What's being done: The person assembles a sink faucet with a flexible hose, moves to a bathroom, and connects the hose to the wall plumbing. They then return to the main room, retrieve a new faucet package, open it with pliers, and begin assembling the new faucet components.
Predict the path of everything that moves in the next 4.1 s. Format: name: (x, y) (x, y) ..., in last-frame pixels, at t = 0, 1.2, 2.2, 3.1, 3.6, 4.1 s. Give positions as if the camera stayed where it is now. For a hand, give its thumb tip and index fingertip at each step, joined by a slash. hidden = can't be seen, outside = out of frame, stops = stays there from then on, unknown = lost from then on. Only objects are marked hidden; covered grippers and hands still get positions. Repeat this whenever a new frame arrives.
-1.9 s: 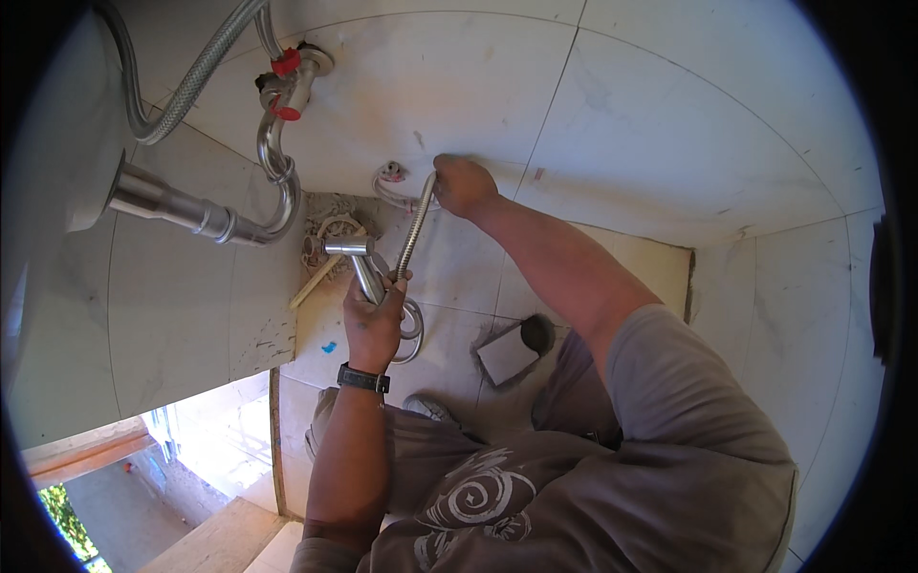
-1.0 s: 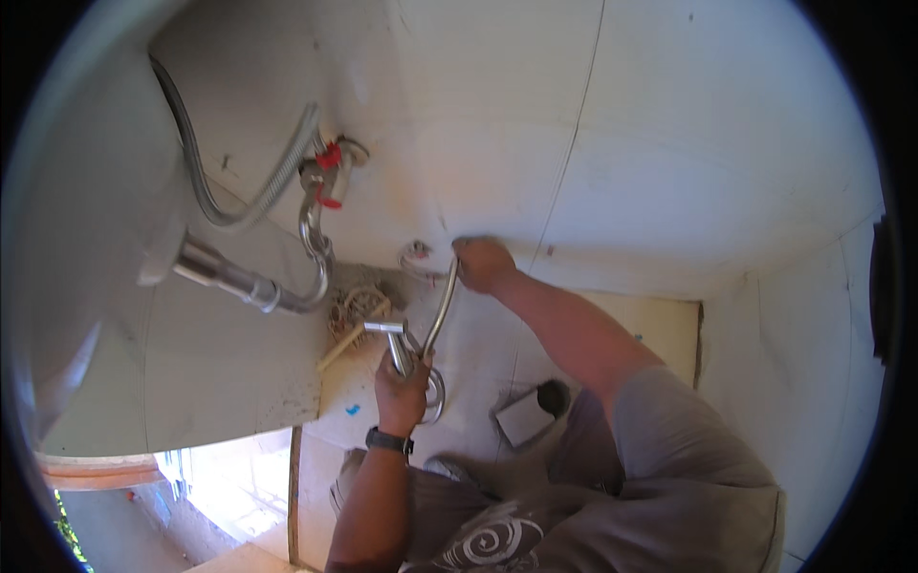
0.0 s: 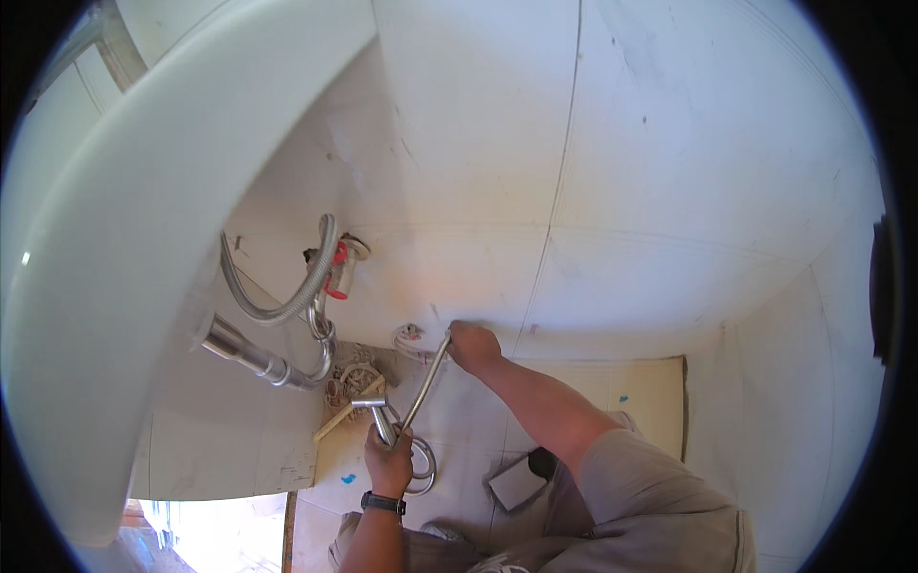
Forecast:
chrome bidet sprayer with flexible hose: (380, 420) (382, 415) (381, 417) (384, 420) (379, 420) (434, 338)
left hand: (407, 431)/(400, 432) (411, 430)/(403, 430) (411, 431)/(402, 430) (412, 435)/(406, 434) (408, 433)/(402, 434) (432, 365)/(418, 333)
right hand: (451, 345)/(458, 337) (450, 345)/(456, 336) (454, 346)/(458, 337) (448, 343)/(458, 342) (445, 341)/(459, 342) (442, 366)/(435, 343)

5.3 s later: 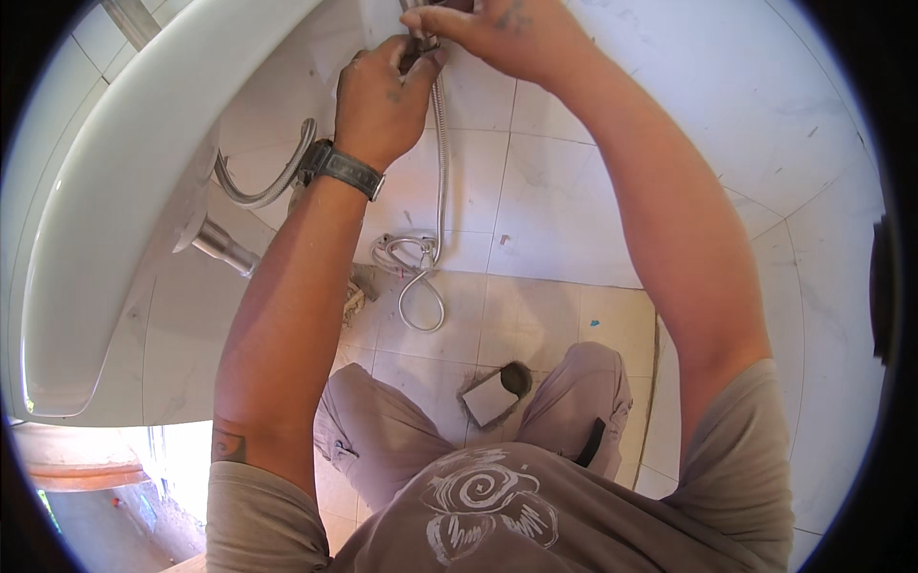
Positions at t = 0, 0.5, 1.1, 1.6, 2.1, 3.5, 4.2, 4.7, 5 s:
chrome bidet sprayer with flexible hose: (416, 20) (400, 55) (417, 16) (427, 39) (423, 34) hidden (166, 78) (215, 115) (97, 85)
left hand: (439, 55)/(424, 55) (442, 50)/(417, 62) (441, 55)/(422, 55) (434, 61)/(417, 62) (433, 70)/(419, 71) (474, 335)/(416, 244) outside outside outside

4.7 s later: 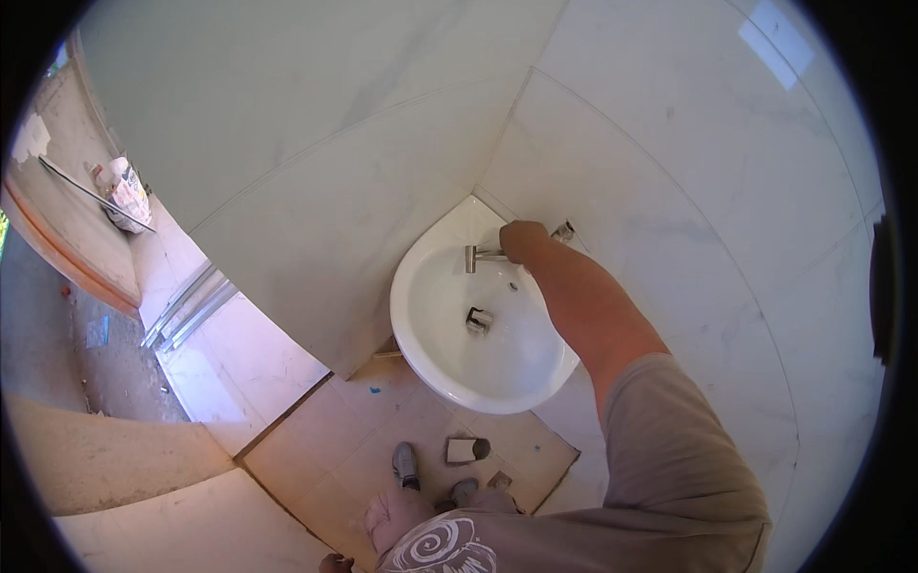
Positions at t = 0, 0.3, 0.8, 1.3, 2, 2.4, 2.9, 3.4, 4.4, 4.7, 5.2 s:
chrome bidet sprayer with flexible hose: (488, 255) (497, 237) (513, 236) (513, 236) (513, 236) hidden hidden hidden hidden hidden hidden
left hand: (354, 557)/(342, 555) (334, 532)/(326, 530) (294, 554)/(285, 550) (297, 563)/(293, 559) (214, 471)/(208, 460) (167, 419)/(166, 414) (157, 446)/(156, 443) (113, 274)/(113, 275) (289, 140)/(284, 146) (362, 111)/(359, 114) (467, 91)/(463, 94)
right hand: (513, 249)/(511, 244) (524, 235)/(520, 218) (519, 455)/(519, 452) (513, 527)/(515, 527) (390, 457)/(402, 454) (279, 386)/(296, 383) (235, 327)/(252, 326) (250, 306)/(260, 319) (420, 163)/(425, 178) (433, 192)/(433, 206) (478, 184)/(473, 195)

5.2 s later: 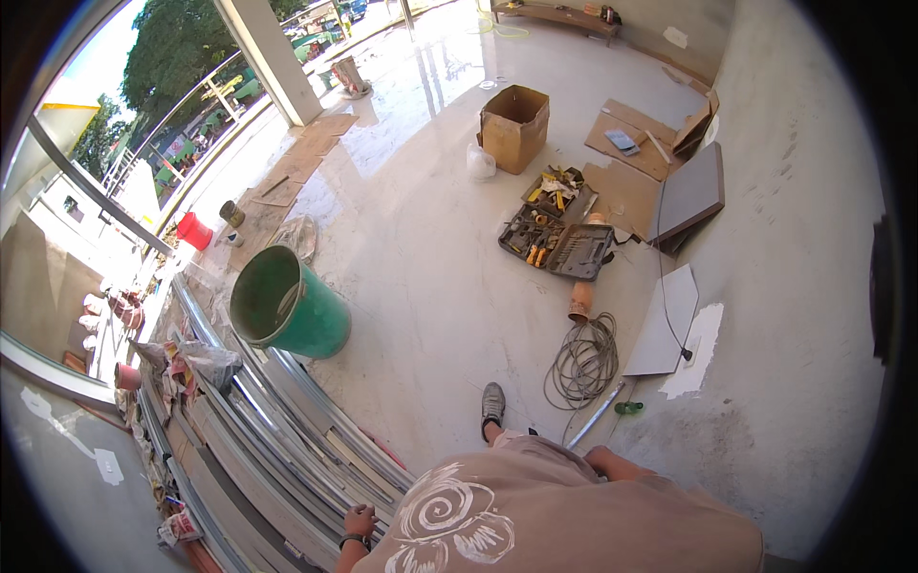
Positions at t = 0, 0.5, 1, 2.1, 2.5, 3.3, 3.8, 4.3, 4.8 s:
left hand: (373, 508)/(369, 507) (370, 386)/(367, 393) (349, 210)/(345, 216) (386, 96)/(383, 101) (414, 72)/(412, 77) (486, 49)/(489, 49) (549, 44)/(549, 46) (577, 55)/(578, 58) (588, 56)/(588, 60)
right hand: (577, 468)/(585, 467) (528, 290)/(537, 291) (508, 262)/(513, 276) (479, 124)/(483, 132) (492, 99)/(497, 106) (528, 81)/(529, 85) (523, 92)/(517, 97) (557, 93)/(557, 96) (553, 142)/(554, 146)

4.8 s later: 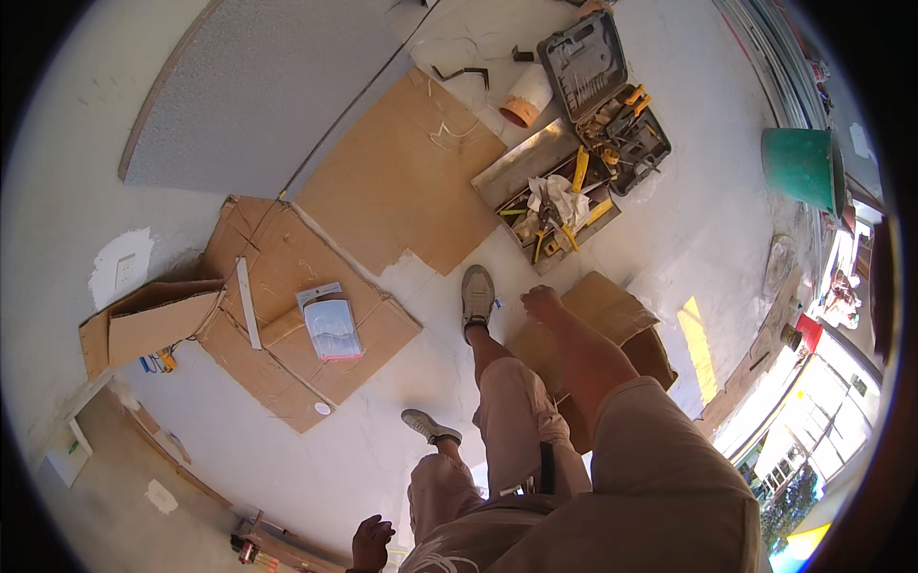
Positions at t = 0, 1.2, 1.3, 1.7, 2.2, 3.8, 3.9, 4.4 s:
yellow-handled tin snips: (558, 229) (358, 410) (299, 478) (233, 571) (161, 518) (155, 420) (155, 452) (121, 443)
left hand: (387, 530)/(384, 519) (360, 535)/(351, 520) (338, 548)/(326, 532) outside (193, 549)/(196, 544) (81, 387)/(81, 379) (86, 353)/(86, 343) (108, 301)/(105, 283)
right hand: (532, 314)/(529, 306) (365, 452)/(372, 433) (309, 517)/(314, 499) outside (166, 548)/(159, 526) (141, 425)/(150, 425) (147, 448)/(149, 454) (115, 443)/(128, 450)

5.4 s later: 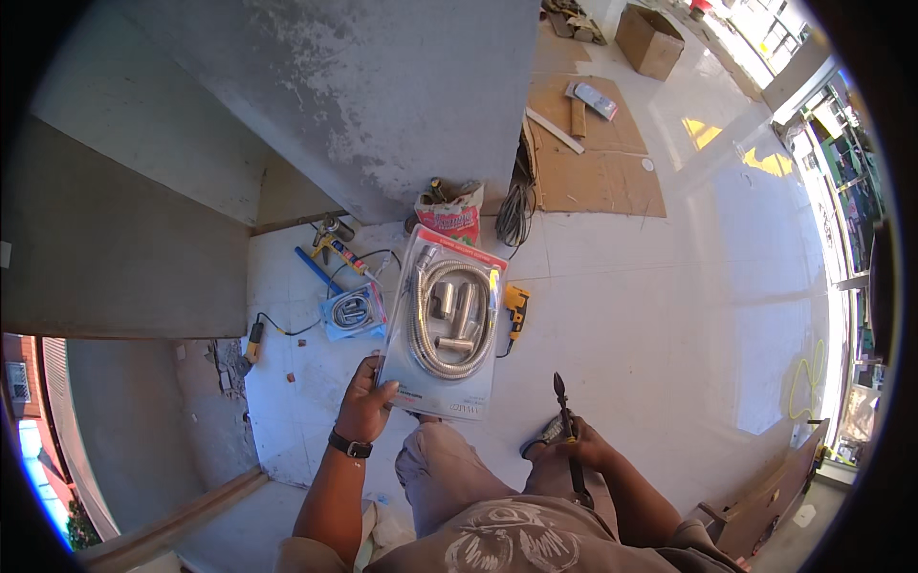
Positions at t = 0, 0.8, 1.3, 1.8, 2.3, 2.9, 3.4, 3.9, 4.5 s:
yellow-handled tin snips: (568, 430) (780, 396) (809, 251) (816, 182) (803, 150) (801, 125) stops
blister pack with sprayer and coiled hose: (448, 322) (767, 223) (771, 88) (783, 76) (774, 66) (761, 51) (759, 55) (761, 59) (763, 65)
left hand: (393, 386)/(390, 362) (788, 240)/(773, 220) (792, 100)/(781, 91) (802, 104)/(797, 93) (795, 97)/(790, 86) (783, 79)/(777, 71) (779, 84)/(773, 75) (779, 85)/(774, 80) (779, 90)/(774, 86)
right hand: (552, 454)/(566, 428) (768, 426)/(772, 379) (811, 273)/(799, 244) (821, 194)/(806, 174) (807, 160)/(794, 145) (807, 131)/(788, 117) (809, 124)/(792, 110) (804, 123)/(787, 112) (808, 127)/(794, 121)

